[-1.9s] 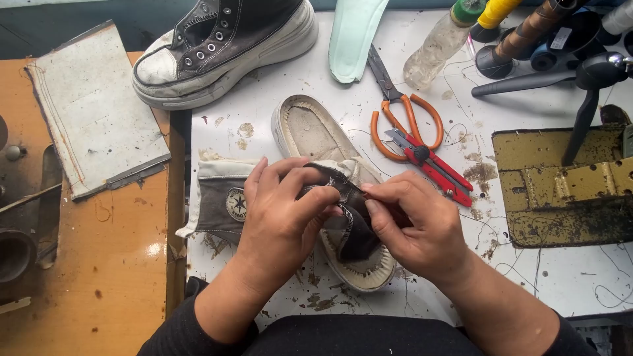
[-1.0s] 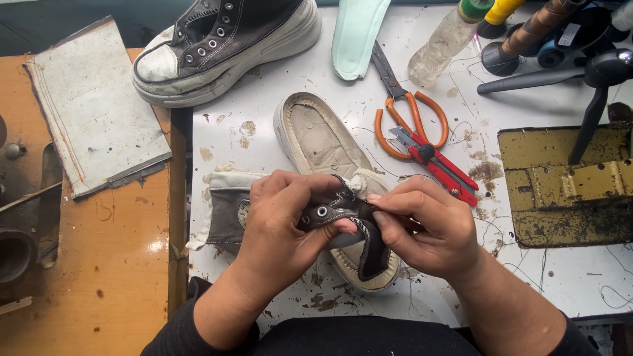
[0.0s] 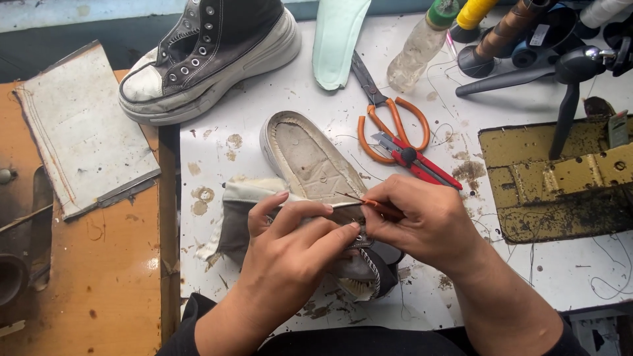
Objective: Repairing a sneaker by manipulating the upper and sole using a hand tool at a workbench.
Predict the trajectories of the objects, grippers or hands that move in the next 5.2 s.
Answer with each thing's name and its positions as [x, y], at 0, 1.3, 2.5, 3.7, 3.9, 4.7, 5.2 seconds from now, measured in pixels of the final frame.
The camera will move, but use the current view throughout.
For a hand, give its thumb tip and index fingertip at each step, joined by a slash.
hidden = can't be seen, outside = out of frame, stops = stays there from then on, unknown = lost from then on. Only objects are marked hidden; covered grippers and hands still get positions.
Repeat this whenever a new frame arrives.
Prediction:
black canvas sneaker upper with white toe cap: [316, 245] [312, 248] [298, 238] [296, 216] [300, 200] [342, 257] [337, 259]
orange-handled seam ripper: [378, 207] [374, 195] [352, 221] [390, 222] [378, 223] [397, 211] [387, 201]
left hand: [346, 232]/[352, 228] [341, 238]/[332, 224] [330, 221]/[314, 205] [286, 192]/[293, 183] [269, 202]/[272, 186] [335, 218]/[329, 217] [318, 216]/[330, 231]
right hand: [362, 209]/[368, 207] [344, 209]/[353, 195] [362, 232]/[357, 226] [358, 234]/[379, 229] [353, 242]/[360, 210] [370, 241]/[381, 215] [366, 243]/[363, 216]

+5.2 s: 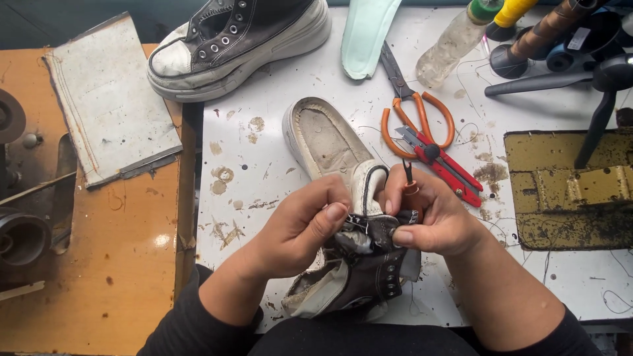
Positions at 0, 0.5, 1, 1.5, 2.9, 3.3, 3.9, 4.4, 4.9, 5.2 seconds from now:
black canvas sneaker upper with white toe cap: [356, 249] [355, 259] [350, 283] [352, 284] [349, 282] [351, 283] [360, 292] [361, 264] [363, 271] [359, 262]
orange-handled seam ripper: [411, 196] [413, 205] [406, 241] [405, 243] [406, 244] [383, 251] [424, 241] [410, 234] [416, 244] [409, 220]
left hand: [341, 205]/[351, 221] [336, 219]/[338, 236] [352, 231]/[356, 243] [352, 231]/[354, 245] [353, 230]/[350, 242] [350, 234]/[356, 245] [391, 236]/[382, 227] [367, 235]/[364, 227] [358, 240]/[343, 254] [346, 219]/[345, 232]
right hand: [386, 236]/[385, 209] [401, 252]/[397, 228] [424, 216]/[407, 238] [417, 226]/[400, 242] [409, 248]/[389, 262] [386, 241]/[383, 237] [432, 249]/[429, 224] [380, 245]/[414, 241] [383, 265]/[408, 251] [379, 249]/[391, 240]

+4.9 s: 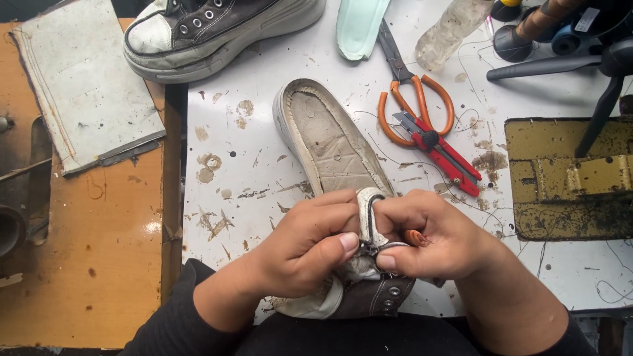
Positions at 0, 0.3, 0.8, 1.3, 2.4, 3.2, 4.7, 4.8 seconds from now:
black canvas sneaker upper with white toe cap: [358, 267] [354, 257] [354, 272] [356, 277] [340, 284] [357, 270] [368, 282] [369, 283]
orange-handled seam ripper: [414, 238] [407, 213] [407, 235] [403, 241] [373, 227] [404, 235] stops
left hand: [353, 236]/[337, 249] [340, 213]/[339, 227] [342, 233]/[340, 243] [346, 238]/[359, 240] [343, 222]/[346, 235] [361, 237]/[348, 241] [344, 242]/[366, 236] [344, 242]/[346, 252]
right hand: [379, 261]/[405, 246] [375, 243]/[387, 234] [413, 222]/[405, 221] [404, 217]/[398, 234] [385, 235]/[374, 219] [373, 246]/[408, 241] [408, 219]/[403, 223] [406, 222]/[402, 224]

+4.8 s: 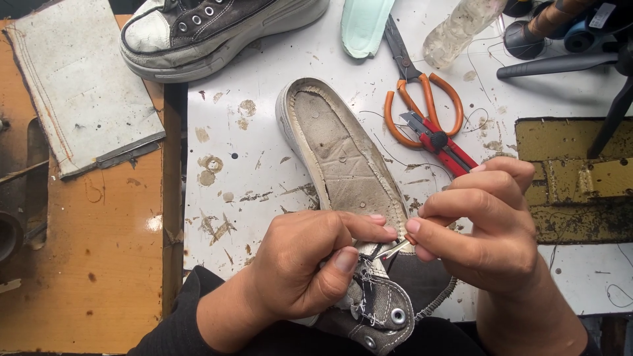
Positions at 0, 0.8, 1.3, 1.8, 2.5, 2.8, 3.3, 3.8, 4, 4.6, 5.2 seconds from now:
black canvas sneaker upper with white toe cap: [376, 295] [361, 281] [366, 261] [364, 280] [367, 287] [370, 294] [372, 297] [365, 293] [368, 282] [377, 264] [373, 280]
orange-handled seam ripper: [411, 238] [403, 233] [415, 231] [410, 250] [425, 231] [408, 232] [407, 236] [391, 234] [455, 221] [426, 257] [430, 266]
left hand: [350, 252]/[351, 261] [354, 212]/[372, 217] [362, 246]/[349, 236] [357, 244]/[340, 250] [350, 245]/[382, 226] [343, 248]/[383, 229] [347, 252]/[388, 232] [352, 232]/[379, 236] [371, 219]/[399, 220] [404, 267]/[359, 252] [368, 248]/[345, 253]
right hand: [415, 229]/[410, 231] [417, 253]/[407, 220] [379, 241]/[407, 246] [375, 258]/[406, 258] [428, 234]/[415, 213] [407, 230]/[399, 214] [407, 234]/[397, 220] [386, 240]/[389, 224] [458, 233]/[439, 216] [399, 254]/[424, 260] [389, 267]/[416, 269]

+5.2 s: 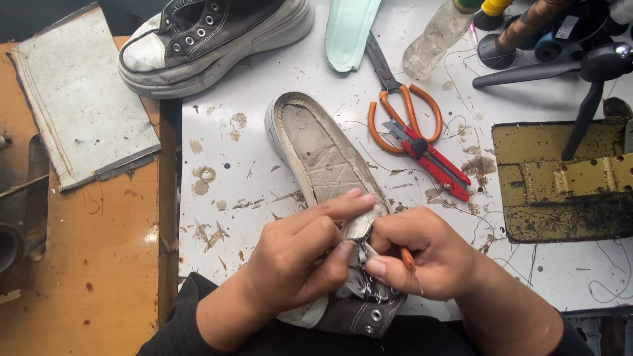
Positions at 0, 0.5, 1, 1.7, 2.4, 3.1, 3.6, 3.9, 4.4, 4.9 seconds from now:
black canvas sneaker upper with white toe cap: [354, 277] [362, 285] [361, 288] [360, 291] [343, 238] [351, 249] [340, 235] [341, 232] [357, 231] [351, 220]
orange-handled seam ripper: [408, 262] [398, 227] [398, 233] [395, 234] [406, 246] [422, 249] [417, 234] [415, 205] [465, 196] [473, 183]
left hand: [347, 246]/[327, 251] [333, 248]/[332, 256] [335, 250]/[334, 258] [333, 252]/[335, 260] [319, 244]/[313, 237] [331, 214]/[336, 221] [301, 201]/[309, 207] [295, 207]/[299, 201] [321, 213]/[318, 215] [326, 205]/[319, 194]
right hand: [370, 264]/[397, 266] [396, 225]/[388, 213] [398, 227]/[388, 217] [394, 234]/[386, 219] [424, 279]/[396, 247] [382, 247]/[378, 250] [402, 250]/[384, 228] [393, 214]/[356, 150] [418, 183]/[395, 173] [439, 153]/[433, 159]

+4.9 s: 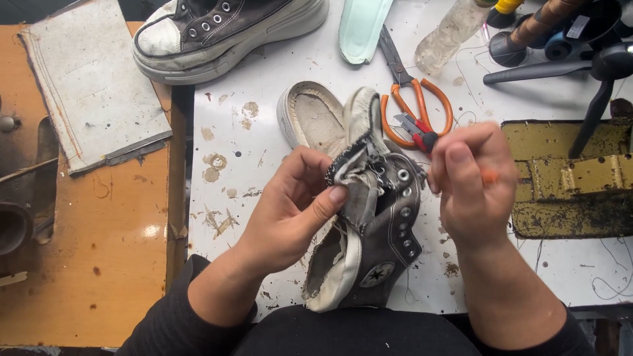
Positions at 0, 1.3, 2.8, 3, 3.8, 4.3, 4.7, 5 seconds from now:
orange-handled seam ripper: [488, 176] [476, 231] [442, 244] [457, 220] [440, 214] [439, 215] [453, 179] [453, 177]
left hand: [342, 192]/[335, 182] [344, 185]/[347, 181] [356, 211]/[334, 199] [337, 189]/[322, 192] [362, 200]/[356, 203] [369, 206]/[363, 206] [339, 183]/[339, 194] [334, 185]/[334, 194]
right hand: [455, 145]/[447, 152] [420, 196]/[409, 197] [389, 198]/[383, 189] [387, 203]/[386, 179] [378, 207]/[413, 165] [388, 196]/[403, 150] [392, 186]/[392, 148] [392, 187]/[389, 139]

